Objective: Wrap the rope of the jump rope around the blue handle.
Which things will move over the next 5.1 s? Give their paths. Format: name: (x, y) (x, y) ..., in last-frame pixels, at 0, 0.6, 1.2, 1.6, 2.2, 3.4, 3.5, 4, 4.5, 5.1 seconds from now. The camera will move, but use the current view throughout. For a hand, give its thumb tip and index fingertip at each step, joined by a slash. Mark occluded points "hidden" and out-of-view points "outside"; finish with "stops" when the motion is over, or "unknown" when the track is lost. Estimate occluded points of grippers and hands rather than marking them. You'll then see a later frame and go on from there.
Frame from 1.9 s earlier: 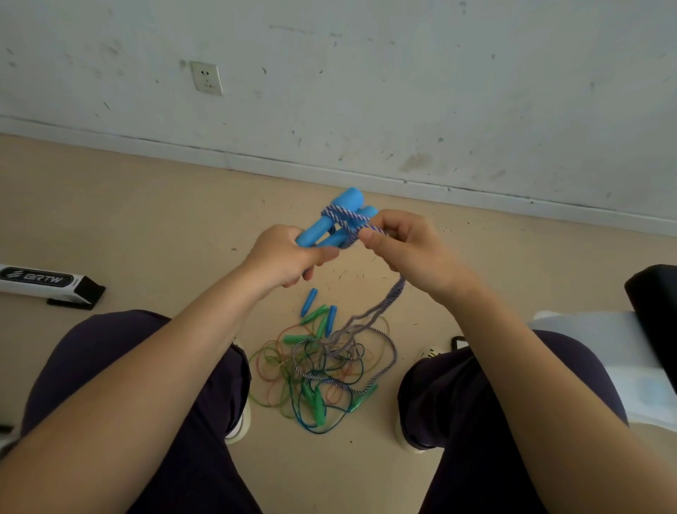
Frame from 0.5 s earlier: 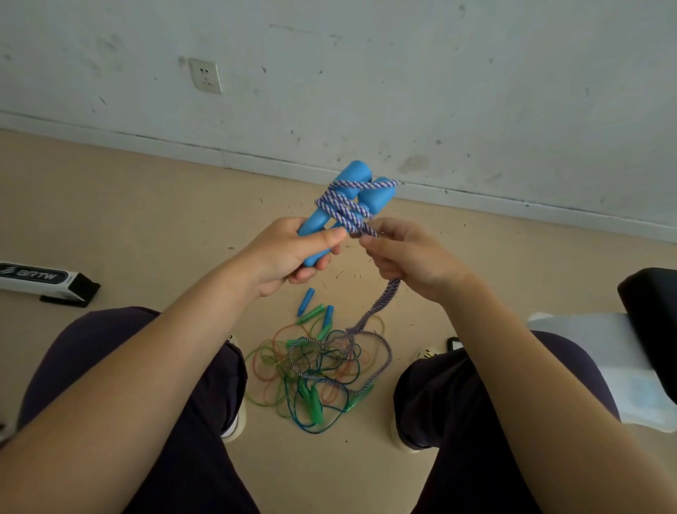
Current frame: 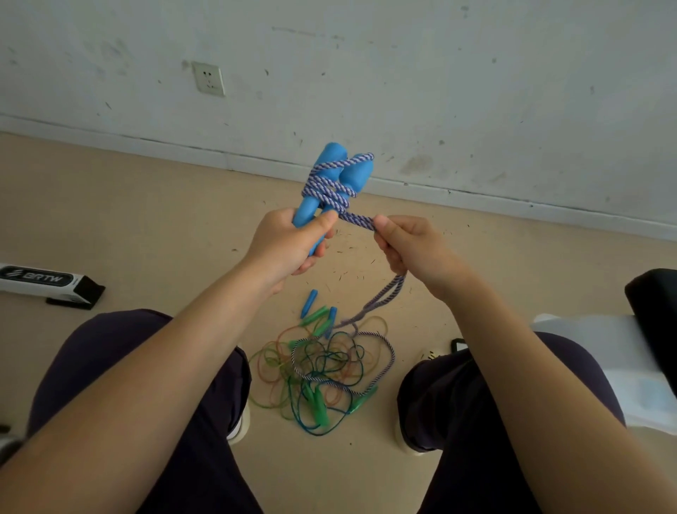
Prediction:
striped jump rope with blue handles: (331, 191) (363, 273) (366, 291) (366, 282) (351, 221) (344, 203) (345, 200) (348, 195) (339, 195) (314, 193)
left hand: (331, 211)/(327, 234) (353, 289)/(332, 296) (355, 306)/(334, 306) (356, 294)/(334, 298) (349, 241)/(336, 261) (345, 225)/(336, 242) (346, 223)/(336, 239) (353, 217)/(340, 238) (340, 212)/(332, 234) (319, 209)/(311, 230)
right hand: (374, 216)/(383, 248) (363, 237)/(379, 255) (351, 252)/(364, 248) (354, 251)/(348, 252) (368, 227)/(357, 232) (355, 226)/(357, 244) (357, 226)/(360, 244) (353, 215)/(392, 242) (363, 228)/(364, 247) (359, 230)/(364, 254)

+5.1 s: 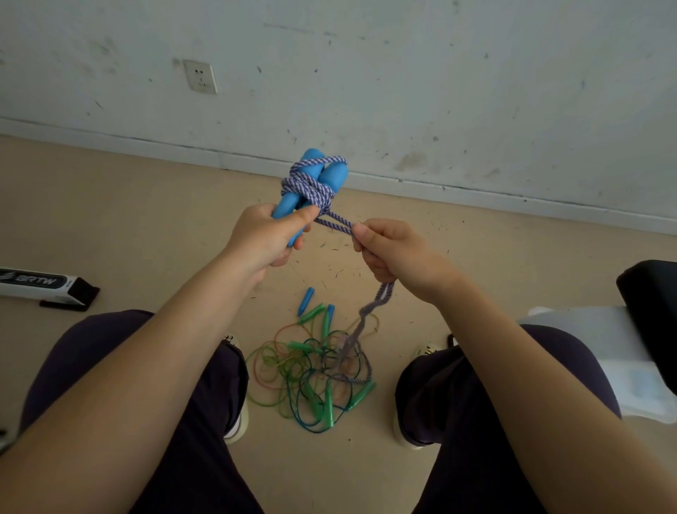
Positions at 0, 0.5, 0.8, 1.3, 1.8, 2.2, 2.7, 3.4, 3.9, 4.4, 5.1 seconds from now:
striped jump rope with blue handles: (309, 190) (359, 281) (357, 286) (354, 248) (337, 199) (326, 194) (338, 248) (355, 277) (358, 267) (356, 243) (337, 205)
left hand: (314, 206)/(307, 227) (347, 301)/(323, 297) (342, 313)/(321, 300) (345, 270)/(332, 279) (333, 224)/(325, 241) (325, 212)/(319, 233) (332, 263)/(313, 276) (346, 296)/(323, 296) (347, 286)/(327, 291) (344, 268)/(329, 275) (334, 232)/(327, 245)
right hand: (354, 226)/(360, 250) (350, 240)/(368, 248) (345, 250)/(364, 244) (361, 228)/(353, 231) (359, 235)/(355, 225) (366, 220)/(371, 249) (353, 237)/(367, 258) (347, 247)/(368, 232) (351, 229)/(341, 230) (377, 207)/(351, 215) (352, 229)/(345, 245)

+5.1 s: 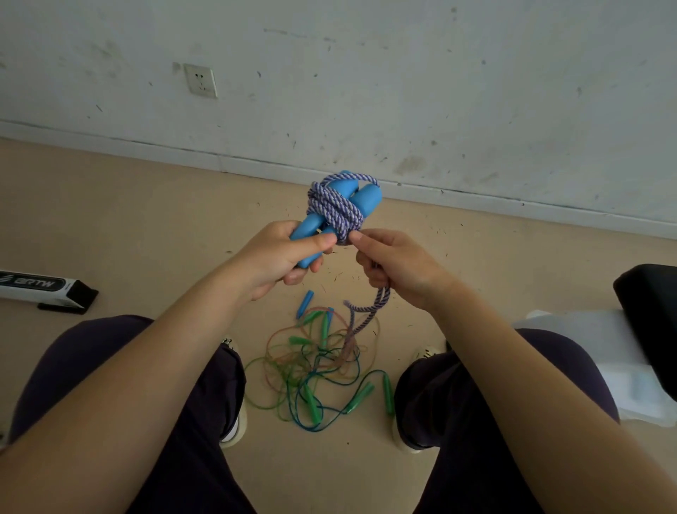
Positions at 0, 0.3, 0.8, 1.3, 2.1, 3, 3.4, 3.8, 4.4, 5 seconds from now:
striped jump rope with blue handles: (336, 209) (326, 204) (322, 197) (331, 196) (356, 285) (354, 251) (343, 211) (314, 183) (336, 199) (336, 201)
left hand: (333, 236)/(326, 249) (327, 227)/(318, 242) (322, 219)/(317, 237) (328, 219)/(326, 237) (344, 302)/(328, 305) (358, 274)/(328, 278) (344, 242)/(330, 252) (318, 208)/(313, 224) (340, 224)/(347, 231) (342, 228)/(346, 235)
right hand: (350, 233)/(344, 249) (346, 243)/(349, 265) (353, 239)/(351, 262) (350, 244)/(347, 255) (347, 252)/(371, 255) (353, 237)/(352, 219) (343, 234)/(338, 247) (349, 235)/(340, 254) (332, 262)/(333, 280) (329, 283)/(324, 292)

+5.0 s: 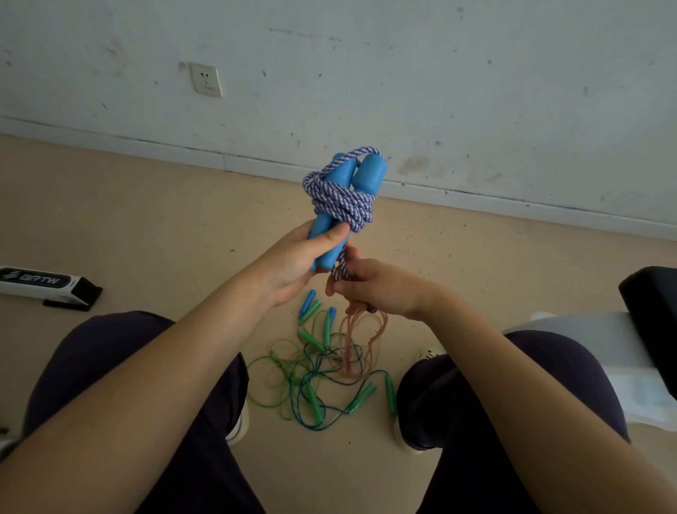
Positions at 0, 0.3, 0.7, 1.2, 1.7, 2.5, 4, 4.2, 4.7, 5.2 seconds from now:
striped jump rope with blue handles: (341, 200) (318, 188) (322, 196) (317, 193) (318, 192) (327, 186) (324, 189) (330, 187) (313, 183) (323, 197)
orange jump rope with green handles: (358, 339) (358, 339) (343, 320) (353, 281) (348, 294) (351, 352) stops
left hand: (347, 228)/(351, 234) (331, 214)/(328, 225) (329, 217)/(323, 227) (324, 217)/(318, 227) (326, 215)/(320, 225) (341, 210)/(336, 227) (336, 214)/(332, 230) (342, 212)/(340, 228) (326, 209)/(326, 211) (326, 220)/(320, 234)
right hand: (334, 282)/(328, 291) (334, 294)/(340, 292) (338, 291)/(336, 286) (380, 230)/(378, 237) (351, 273)/(354, 259) (310, 304)/(307, 266) (319, 285)/(311, 267) (319, 292)/(313, 271) (350, 257)/(341, 260) (402, 210)/(397, 234)

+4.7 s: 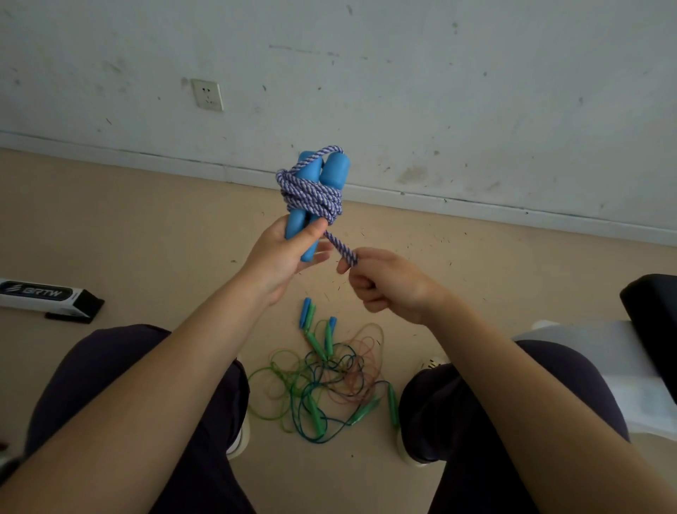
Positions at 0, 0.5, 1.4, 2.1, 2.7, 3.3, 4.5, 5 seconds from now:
striped jump rope with blue handles: (311, 196) (321, 209) (352, 273) (343, 281) (335, 265) (332, 265) (332, 269) (338, 276)
left hand: (325, 221)/(325, 223) (324, 232)/(319, 246) (366, 280)/(344, 271) (362, 282)/(339, 272) (364, 269)/(336, 254) (356, 269)/(337, 230) (357, 275)/(343, 244) (354, 309)/(354, 236)
right hand: (348, 268)/(340, 272) (400, 221)/(395, 245) (358, 247)/(365, 265) (362, 243)/(377, 257) (387, 226)/(379, 231) (374, 235)/(365, 240) (359, 254)/(361, 242) (362, 266)/(355, 264)

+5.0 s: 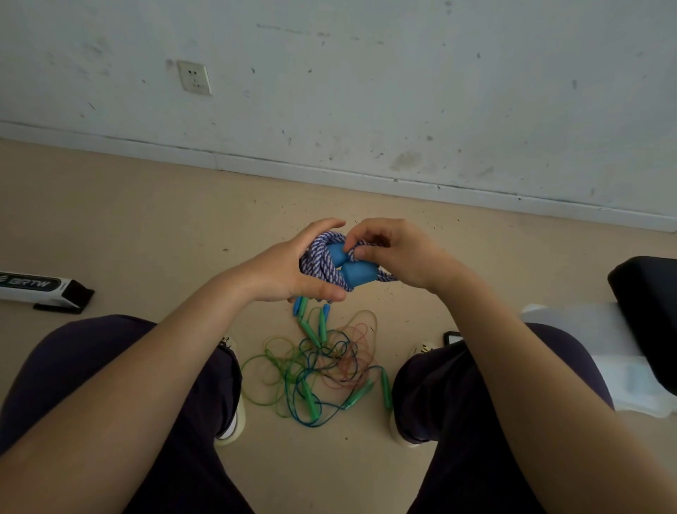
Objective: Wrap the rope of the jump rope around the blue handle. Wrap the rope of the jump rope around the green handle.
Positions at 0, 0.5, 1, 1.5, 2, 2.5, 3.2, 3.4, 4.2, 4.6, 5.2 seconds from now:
striped jump rope with blue handles: (329, 261) (317, 253) (316, 232) (317, 232) (307, 220) (313, 232) (289, 217) (291, 229) (291, 259) stops
orange jump rope with green handles: (342, 352) (342, 352) (342, 352) (342, 352) (342, 352) (342, 352) (342, 352) (342, 352) (342, 352) (327, 327) (333, 225)
thin blue jump rope: (315, 370) (315, 370) (315, 370) (315, 370) (315, 370) (315, 370) (315, 370) (315, 370) (315, 370) (313, 345) (315, 351)
left hand: (345, 294)/(345, 221) (335, 283)/(314, 239) (337, 260)/(318, 204) (333, 259)/(310, 216) (324, 243)/(301, 210) (332, 255)/(307, 220) (306, 223)/(279, 203) (303, 220)/(271, 222) (300, 289)/(286, 291) (312, 290)/(313, 291) (349, 195)/(346, 194)
right hand: (353, 251)/(346, 249) (377, 211)/(370, 209) (344, 242)/(362, 267) (347, 271)/(349, 262) (369, 211)/(372, 240) (353, 228)/(355, 232) (374, 197)/(383, 221) (380, 202)/(382, 219) (321, 282)/(328, 283) (313, 283)/(312, 289) (359, 142)/(355, 153)

